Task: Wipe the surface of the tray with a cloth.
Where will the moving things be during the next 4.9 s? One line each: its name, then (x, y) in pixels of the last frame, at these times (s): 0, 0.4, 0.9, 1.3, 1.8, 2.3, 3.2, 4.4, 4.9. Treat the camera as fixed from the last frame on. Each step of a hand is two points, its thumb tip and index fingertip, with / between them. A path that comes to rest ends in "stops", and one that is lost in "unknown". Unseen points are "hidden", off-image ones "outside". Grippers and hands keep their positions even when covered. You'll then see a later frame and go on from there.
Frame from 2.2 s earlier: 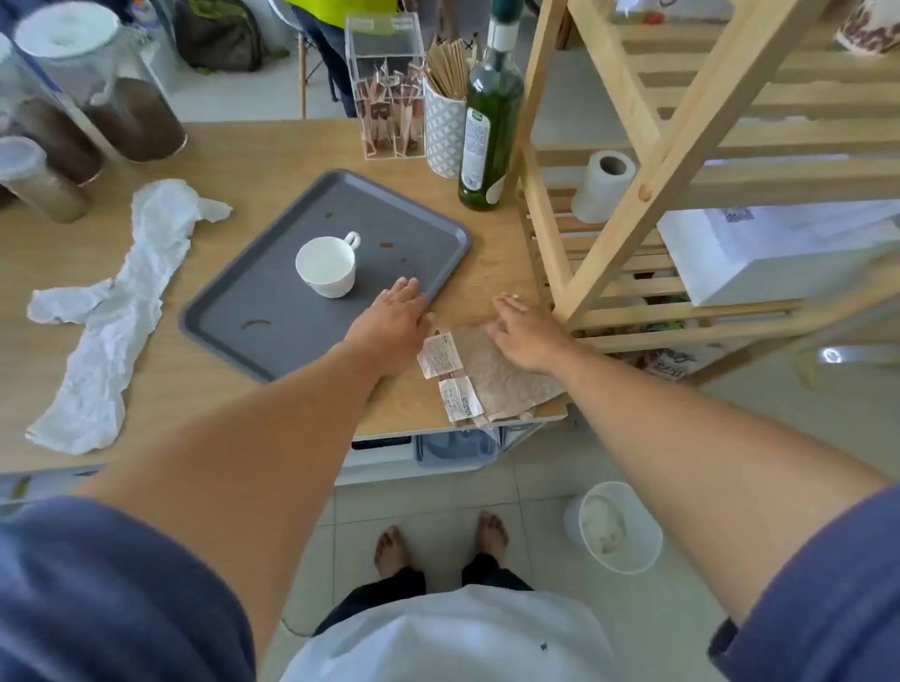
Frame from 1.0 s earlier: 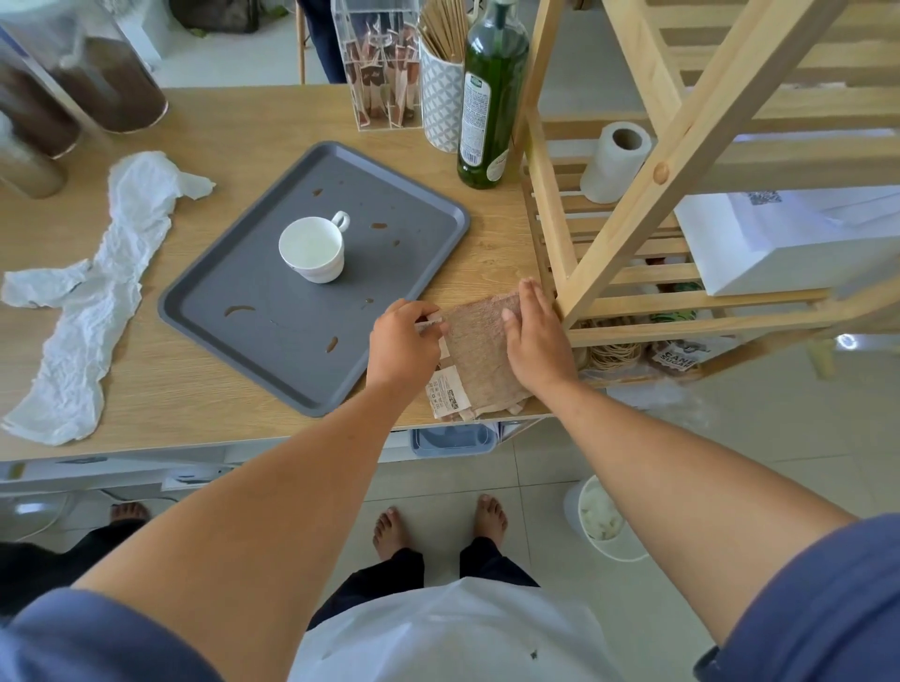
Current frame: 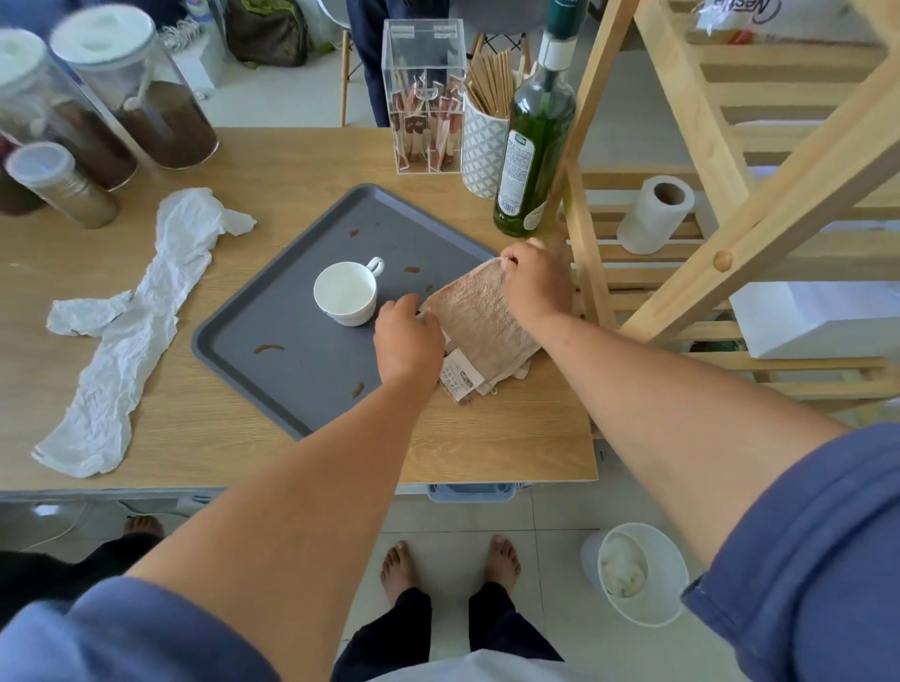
beige folded cloth with white tags: (478, 323) (473, 324) (467, 328) (481, 330) (481, 327) (465, 301) (434, 245) (390, 221) (411, 233)
left hand: (420, 317)/(428, 322) (439, 337)/(429, 317) (357, 375)/(351, 349) (264, 374)/(250, 350) (209, 329)/(209, 304) (205, 358)/(211, 300) (209, 348)/(220, 290) (243, 285)/(255, 255) (244, 283)/(266, 250)
right hand: (512, 256)/(506, 256) (498, 305)/(497, 273) (487, 322)/(484, 289) (468, 326)/(468, 293) (453, 336)/(449, 308) (429, 311)/(419, 283) (396, 249)/(384, 230) (352, 243)/(338, 215) (375, 253)/(362, 224)

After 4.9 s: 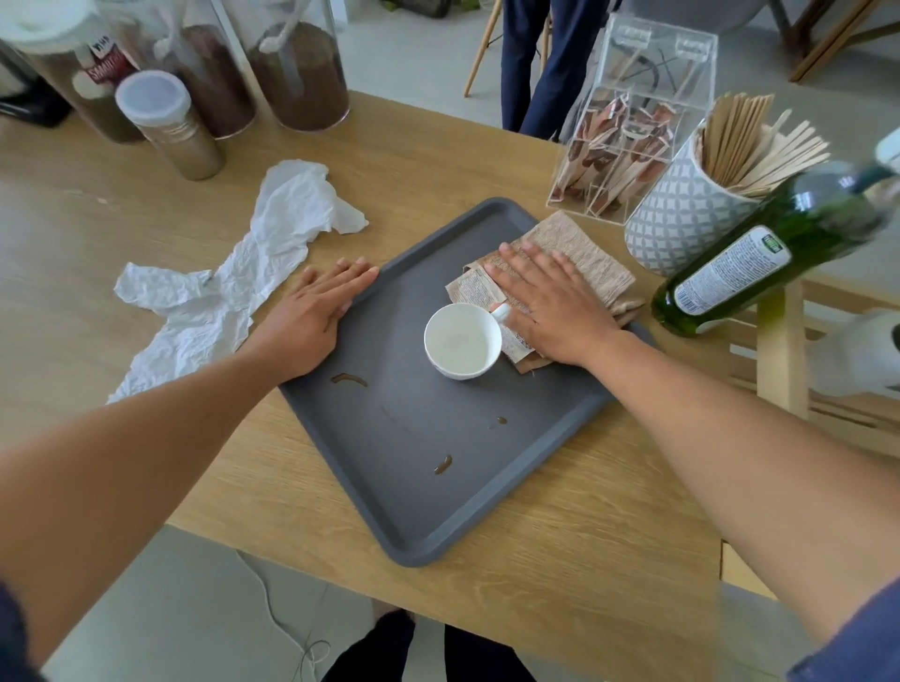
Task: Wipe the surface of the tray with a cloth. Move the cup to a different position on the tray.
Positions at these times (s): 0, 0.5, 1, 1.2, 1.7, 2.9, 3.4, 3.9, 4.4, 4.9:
beige folded cloth with white tags: (546, 290) (528, 275) (560, 288) (604, 332) (544, 434) (515, 468) (481, 465) (472, 480) stops
white cup: (463, 340) (463, 340) (463, 340) (463, 340) (463, 340) (463, 340) (463, 340) (463, 340) (532, 291) (557, 279)
gray plastic tray: (457, 377) (456, 375) (455, 365) (456, 360) (461, 355) (469, 350) (474, 360) stops
left hand: (337, 298)/(373, 267) (338, 297)/(373, 267) (336, 295)/(369, 263) (336, 294)/(368, 263) (338, 294)/(370, 265) (340, 300)/(369, 266) (345, 308)/(375, 275) (428, 357)/(445, 292) (513, 326)/(522, 257) (526, 311)/(535, 244)
right hand: (498, 306)/(491, 262) (487, 294)/(471, 253) (512, 303)/(507, 259) (545, 350)/(549, 302) (481, 462)/(489, 403) (458, 509)/(456, 448) (420, 510)/(418, 447) (469, 382)/(516, 333) (522, 322)/(570, 286) (546, 317)/(593, 279)

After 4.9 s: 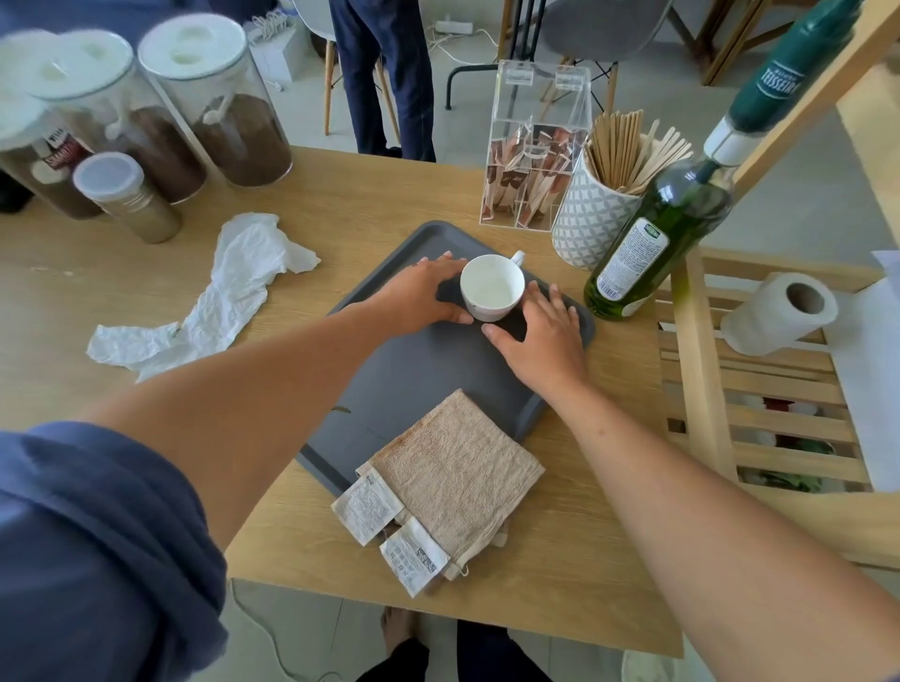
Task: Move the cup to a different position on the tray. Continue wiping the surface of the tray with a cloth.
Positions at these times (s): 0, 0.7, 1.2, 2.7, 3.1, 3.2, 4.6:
beige folded cloth with white tags: (450, 481) (457, 464) (416, 429) (415, 410) (430, 336) (425, 341) (421, 373)
left hand: (470, 319)/(470, 259) (282, 362)/(302, 326) (271, 362)/(298, 330) (272, 361)/(300, 328) (276, 365)/(302, 327) (275, 366)/(303, 327) (271, 372)/(302, 329)
right hand: (488, 322)/(525, 282) (404, 507)/(416, 440) (344, 468)/(330, 424) (345, 445)/(334, 395) (360, 336)/(371, 301) (354, 346)/(362, 310) (344, 393)/(384, 323)

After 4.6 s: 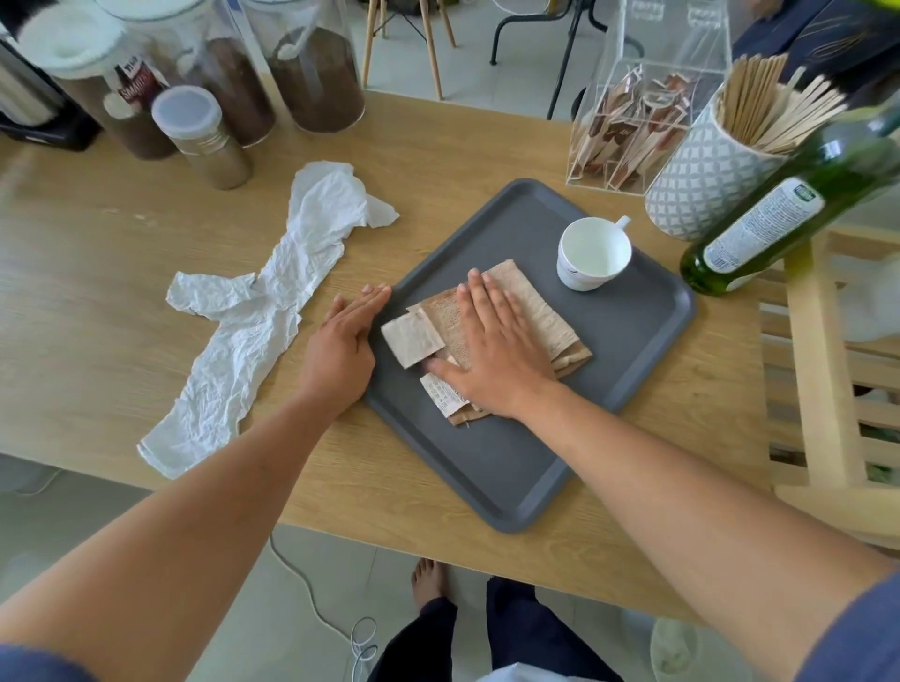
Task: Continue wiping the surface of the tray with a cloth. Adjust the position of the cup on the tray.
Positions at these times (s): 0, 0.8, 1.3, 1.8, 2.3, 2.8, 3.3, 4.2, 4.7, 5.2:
beige folded cloth with white tags: (492, 340) (570, 415) (498, 422) (583, 417) (638, 426) (673, 477) (671, 488) (667, 508) stops
white cup: (593, 253) (593, 253) (593, 253) (593, 253) (593, 253) (593, 253) (593, 253) (593, 253) (610, 255) (555, 343)
left hand: (352, 330)/(384, 286) (349, 332)/(380, 289) (352, 328)/(381, 290) (355, 325)/(384, 288) (484, 346)/(506, 308) (680, 495)/(694, 441) (685, 523)/(686, 456) (550, 321)/(538, 296) (560, 285)/(566, 245) (502, 345)/(503, 304)
right hand: (430, 356)/(469, 285) (515, 429)/(553, 360) (449, 440)/(470, 377) (538, 430)/(559, 374) (630, 475)/(618, 430) (722, 535)/(738, 480) (719, 548)/(736, 493) (635, 337)/(667, 294) (588, 285)/(609, 274) (524, 349)/(545, 337)

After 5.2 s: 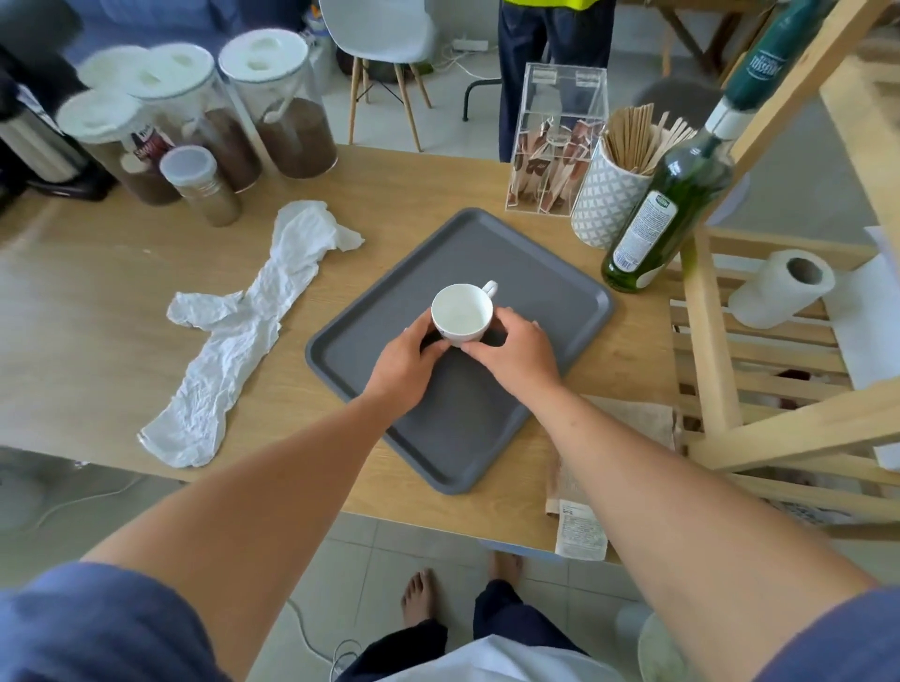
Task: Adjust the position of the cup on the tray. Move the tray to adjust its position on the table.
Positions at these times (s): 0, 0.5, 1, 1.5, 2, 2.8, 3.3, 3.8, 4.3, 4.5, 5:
white cup: (463, 314) (366, 232) stops
gray plastic tray: (461, 345) (461, 345) (447, 345) (432, 346) (438, 328) (392, 306) (373, 283) (374, 267) (380, 264) (383, 263) (376, 258)
left hand: (446, 337)/(445, 303) (431, 345)/(419, 307) (408, 346)/(361, 305) (380, 351)/(340, 324) (375, 318)/(357, 280) (303, 284)/(277, 256) (284, 261)/(257, 231) (286, 244)/(260, 215) (295, 240)/(269, 212) (300, 241)/(273, 212) (294, 254)/(268, 223)
right hand: (463, 337)/(482, 329) (498, 339)/(505, 305) (473, 355)/(503, 307) (518, 320)/(538, 278) (547, 348)/(556, 307) (486, 329)/(508, 293) (461, 321)/(478, 275) (461, 306)/(477, 260) (467, 302)/(483, 257) (472, 300)/(486, 254) (468, 310)/(484, 270)

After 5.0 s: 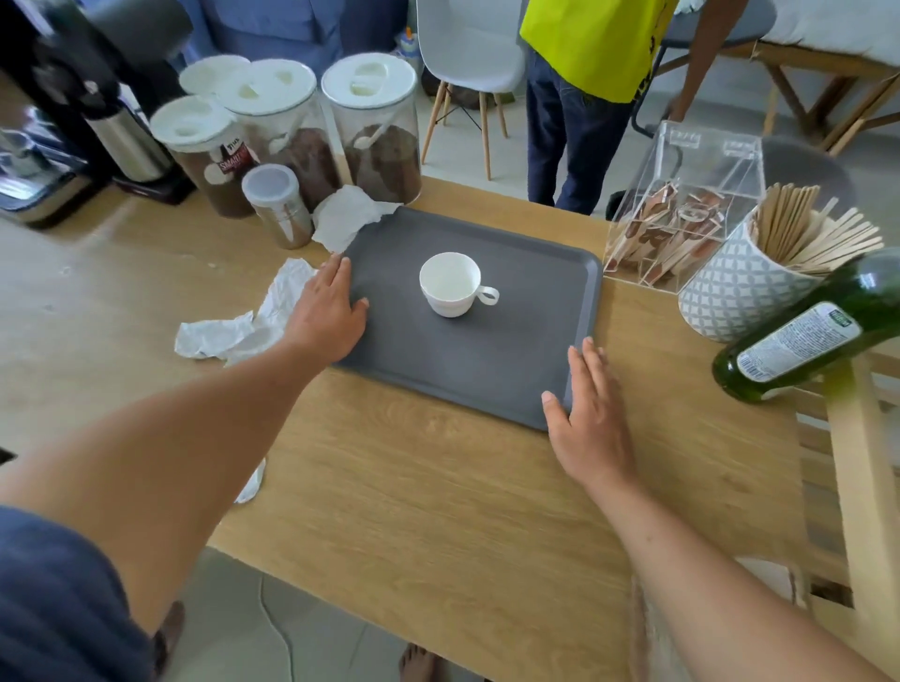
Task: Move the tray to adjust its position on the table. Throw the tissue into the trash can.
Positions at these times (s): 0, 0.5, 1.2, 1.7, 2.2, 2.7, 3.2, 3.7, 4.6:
crumpled white tissue: (335, 229) (335, 229) (327, 243) (296, 266) (307, 315) (495, 406) outside outside outside
crumpled white tissue: (225, 342) (225, 342) (212, 366) (218, 381) (243, 406) (360, 446) outside outside outside
left hand: (362, 295)/(341, 256) (269, 380)/(242, 336) (252, 349)/(260, 335) (246, 357)/(251, 342) (252, 360)/(271, 336) (359, 396)/(389, 376) (779, 603)/(824, 615) outside outside
right hand: (549, 391)/(574, 346) (398, 385)/(406, 334) (335, 232)/(352, 199) (331, 244)/(320, 246) (365, 298)/(350, 292) (575, 405)/(548, 374) outside outside outside

